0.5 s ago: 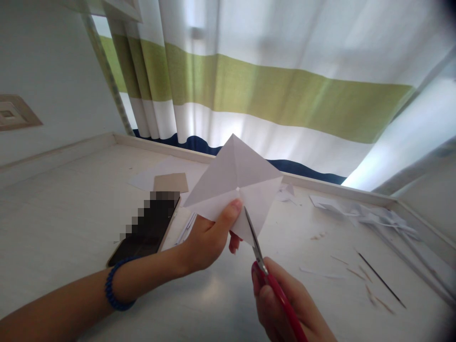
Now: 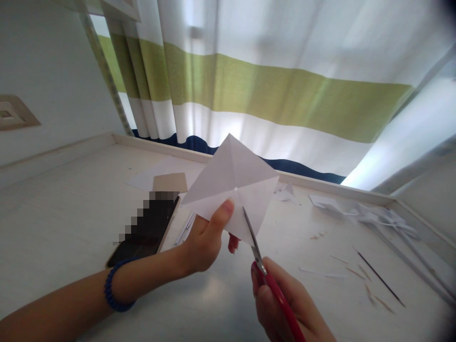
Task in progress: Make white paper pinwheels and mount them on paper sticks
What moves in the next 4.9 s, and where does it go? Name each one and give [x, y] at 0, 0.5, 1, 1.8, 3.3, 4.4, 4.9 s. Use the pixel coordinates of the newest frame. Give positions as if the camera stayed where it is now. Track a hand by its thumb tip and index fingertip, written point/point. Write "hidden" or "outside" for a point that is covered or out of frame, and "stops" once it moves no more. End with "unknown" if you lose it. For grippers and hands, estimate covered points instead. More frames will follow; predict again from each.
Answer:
left hand: [231, 201]/[234, 240] [233, 203]/[235, 236] [235, 204]/[234, 239] [236, 207]/[235, 244] [236, 208]/[235, 245] [235, 209]/[233, 247] [234, 211]/[231, 248]

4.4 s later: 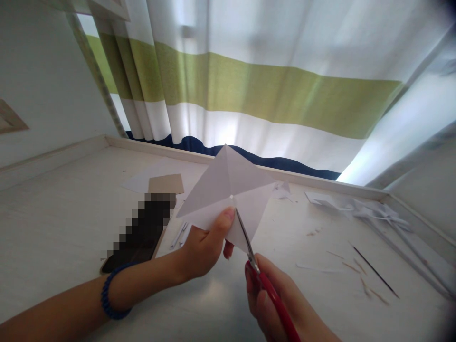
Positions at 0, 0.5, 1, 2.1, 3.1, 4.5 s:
left hand: [229, 209]/[228, 247] [228, 211]/[227, 249] [230, 212]/[227, 250] [228, 208]/[230, 248] [229, 216]/[229, 252] [227, 207]/[232, 237]
right hand: [258, 294]/[254, 303] [247, 307]/[257, 303] [247, 280]/[257, 300] [252, 311]/[244, 304] [250, 282]/[253, 303] [241, 281]/[255, 307]

